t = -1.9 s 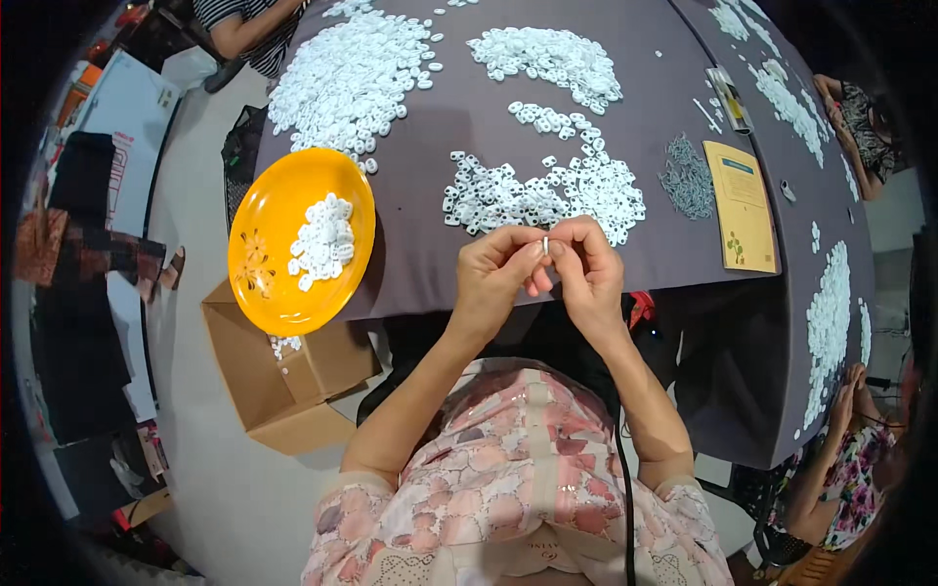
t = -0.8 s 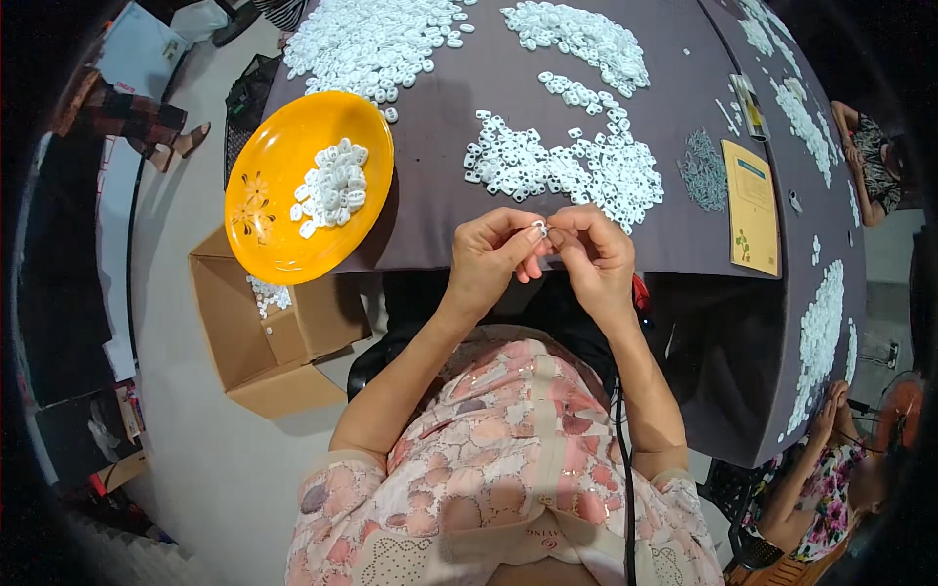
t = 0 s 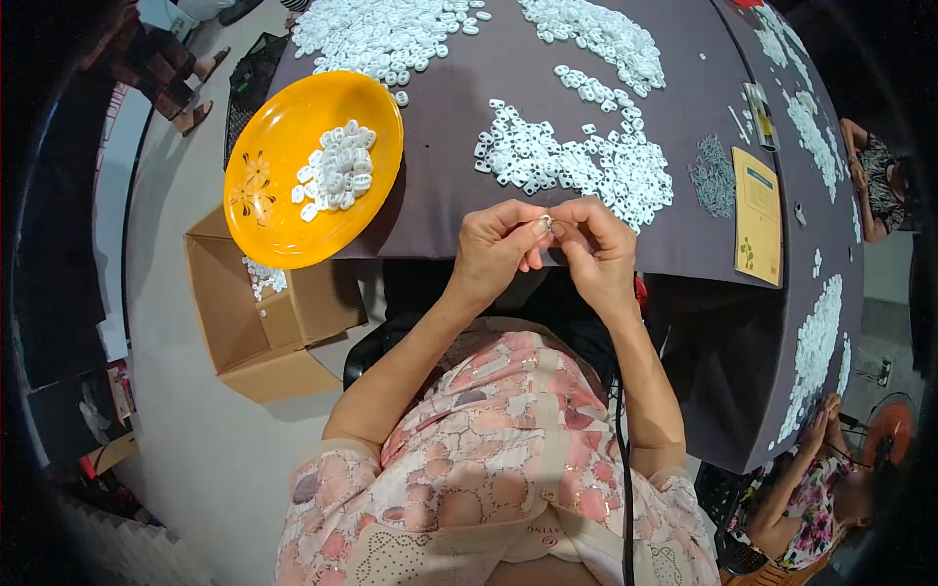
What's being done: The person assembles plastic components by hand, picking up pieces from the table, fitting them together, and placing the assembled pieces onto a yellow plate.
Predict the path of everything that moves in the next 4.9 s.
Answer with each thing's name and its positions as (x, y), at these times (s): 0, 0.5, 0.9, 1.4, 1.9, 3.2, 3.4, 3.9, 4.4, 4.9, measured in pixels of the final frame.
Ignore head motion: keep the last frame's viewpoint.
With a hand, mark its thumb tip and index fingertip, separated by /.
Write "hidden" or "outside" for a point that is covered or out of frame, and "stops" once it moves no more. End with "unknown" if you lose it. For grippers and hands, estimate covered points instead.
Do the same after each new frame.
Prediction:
white plastic shell half: (545, 221) (541, 219) (538, 218) (535, 216) (535, 216) (530, 209) (531, 207) (535, 212) stops
white plastic shell half: hidden hidden hidden hidden (594, 88) (544, 202) (548, 207) (558, 204) (556, 204) (552, 209)
left hand: (543, 226)/(552, 221) (535, 225)/(544, 225) (522, 208)/(529, 211) (527, 212)/(536, 212) (528, 214)/(538, 212) (522, 203)/(531, 206) (524, 204)/(534, 209) (529, 209)/(538, 211) (531, 208)/(539, 215) unknown
right hand: (565, 232)/(554, 217) (556, 225)/(550, 206) (608, 144)/(602, 136) (581, 99)/(578, 95) (603, 96)/(599, 87) (553, 206)/(550, 192) (552, 210)/(547, 196) (560, 207)/(551, 193) (560, 211)/(555, 188) (560, 215)/(552, 203)

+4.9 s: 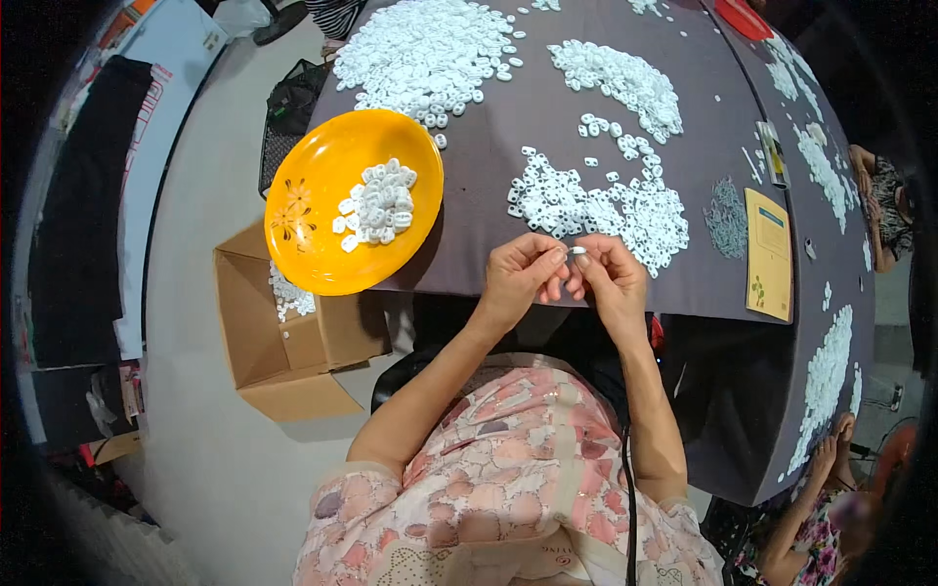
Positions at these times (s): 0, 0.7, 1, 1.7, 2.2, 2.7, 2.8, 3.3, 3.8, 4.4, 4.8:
white plastic shell half: (564, 254) (566, 255) (568, 257) (566, 259) (566, 258) (565, 250) (566, 247) (577, 261) (579, 270) (578, 268) (576, 263)
white plastic shell half: (577, 251) (582, 245) (579, 248) (576, 249) (576, 248) (570, 246) (571, 244) (584, 257) (581, 269) (578, 267) (576, 261)
right hand: (585, 256)/(578, 245) (586, 254)/(585, 236) (584, 254)/(581, 238) (582, 254)/(576, 240) (581, 252)/(577, 238) (579, 251)/(573, 238) (579, 251)/(573, 237) (591, 266)/(585, 248) (588, 278)/(586, 266) stops

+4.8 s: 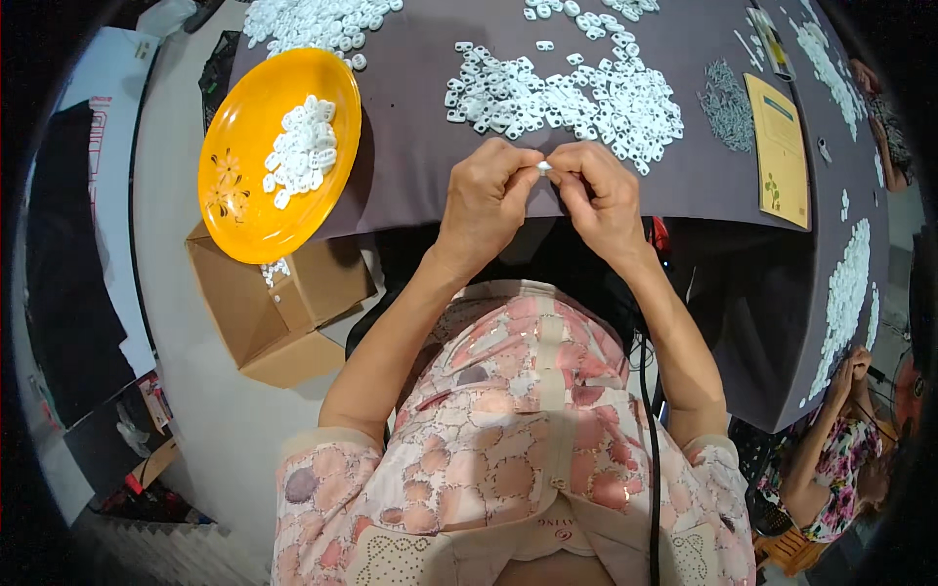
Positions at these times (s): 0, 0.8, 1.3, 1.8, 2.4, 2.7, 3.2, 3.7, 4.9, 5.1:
white plastic shell half: (544, 168) (541, 167) hidden hidden (546, 165) (543, 167) (541, 170) (543, 166) (505, 149) (494, 148)
white plastic shell half: (544, 166) (541, 166) hidden hidden (546, 164) (545, 165) (543, 168) (545, 165) (505, 149) (494, 148)
left hand: (531, 175)/(536, 164) (532, 174)/(536, 163) (536, 174)/(538, 168) (534, 175)/(531, 178) (535, 163)/(535, 167) (535, 160)/(536, 170) (531, 160)/(530, 175) (536, 161)/(530, 171) (498, 149)/(505, 151) (485, 150)/(493, 151)
right hand: (564, 175)/(559, 165) (562, 173)/(554, 160) (559, 176)/(553, 168) (559, 177)/(552, 170) (551, 177)/(550, 152) (547, 180)/(549, 151) (547, 180)/(547, 155) (545, 180)/(547, 159) (701, 95)/(703, 96) (701, 97)/(703, 97)

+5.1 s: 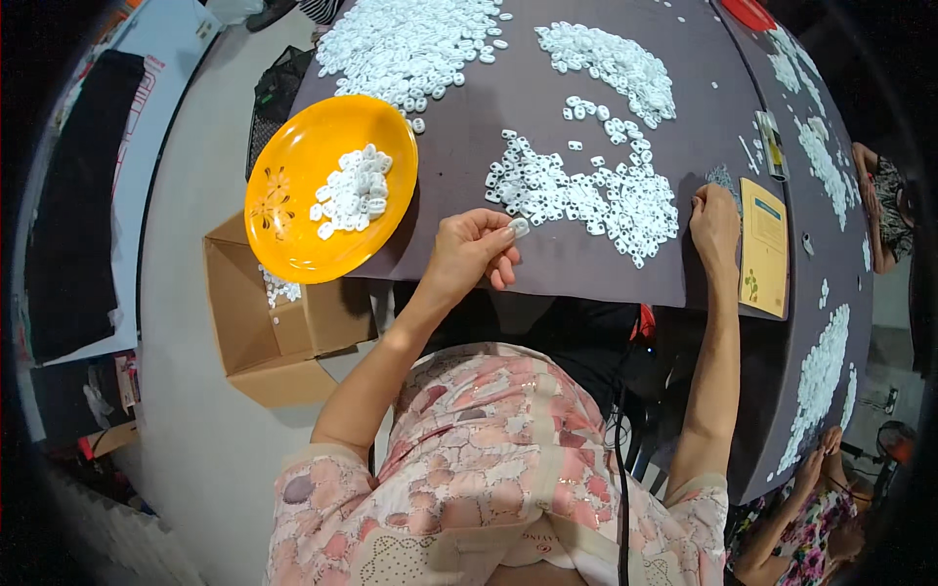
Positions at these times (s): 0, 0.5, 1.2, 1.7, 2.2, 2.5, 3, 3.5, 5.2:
white plastic shell half: (519, 227) (485, 212) hidden hidden hidden hidden hidden hidden hidden
white plastic shell half: (519, 227) (485, 212) hidden hidden hidden hidden hidden hidden hidden
left hand: (512, 227)/(518, 229) (475, 210)/(477, 216) (519, 153)/(520, 146) (571, 144)/(570, 141) (544, 225)/(547, 213) (536, 228)/(540, 218) (537, 231)/(543, 223) (541, 233)/(545, 226) (536, 240)/(540, 233)
right hand: (699, 197)/(701, 197) (701, 197)/(702, 195) (694, 203)/(693, 198) (685, 217)/(684, 209) (622, 240)/(617, 232) (561, 241)/(550, 231) (561, 240)/(552, 231) (562, 242)/(554, 234) (583, 113)/(586, 109)

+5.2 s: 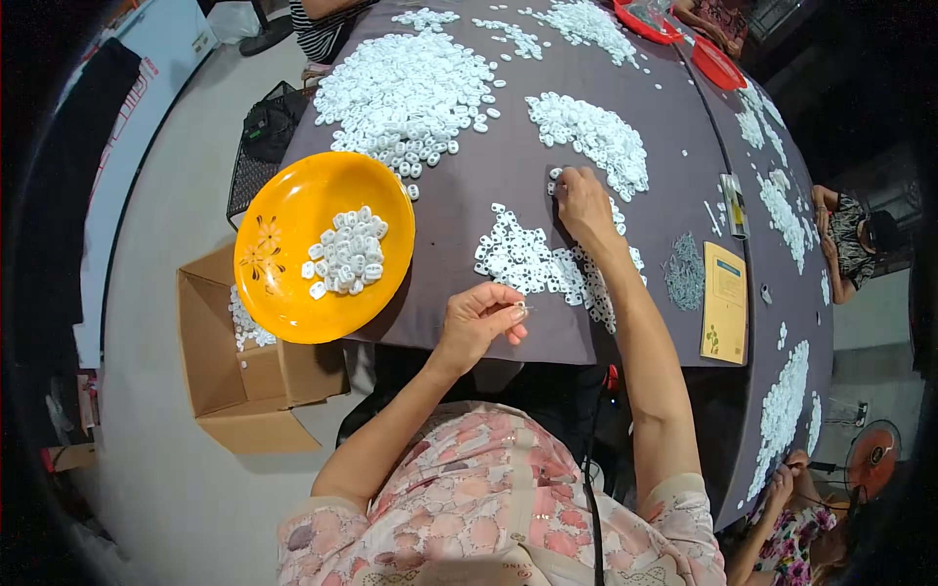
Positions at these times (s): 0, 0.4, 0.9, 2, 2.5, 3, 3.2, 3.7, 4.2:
white plastic shell half: hidden (567, 180) (575, 201) (538, 290) (534, 293) (533, 295) (531, 296) (527, 295) (535, 301)
right hand: (563, 186)/(565, 183) (565, 200)/(564, 197) (576, 195)/(573, 197) (543, 296)/(541, 279) (540, 300)/(537, 283) (538, 300)/(535, 286) (538, 301)/(533, 288) (534, 303)/(531, 288) (540, 311)/(538, 298)

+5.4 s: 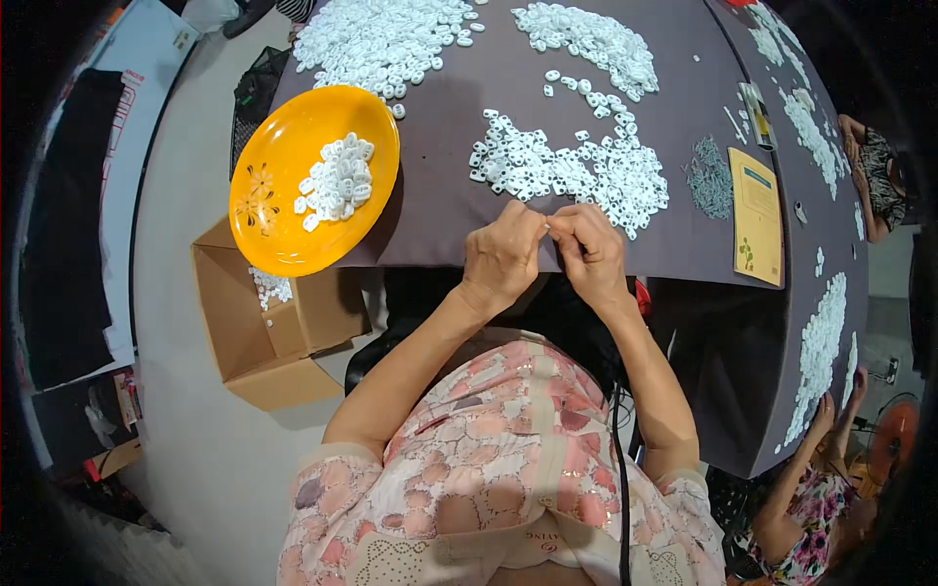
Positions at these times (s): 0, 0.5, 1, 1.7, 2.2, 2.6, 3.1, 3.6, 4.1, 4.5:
left hand: (541, 227)/(537, 227) (537, 233)/(532, 237) (533, 222)/(529, 224) (518, 224)/(511, 225) (346, 191)/(350, 205) (352, 193)/(349, 199) (542, 104)/(540, 98) (577, 101)/(582, 87) (575, 140)/(576, 138) (552, 188)/(553, 185)
right hand: (562, 232)/(556, 222) (558, 232)/(553, 225) (553, 239)/(553, 217) (564, 237)/(565, 219) (683, 167)/(683, 164) (686, 171)/(688, 167) (680, 198)/(680, 198) (669, 200)/(670, 200) (668, 200)/(669, 196) (629, 213)/(624, 204)

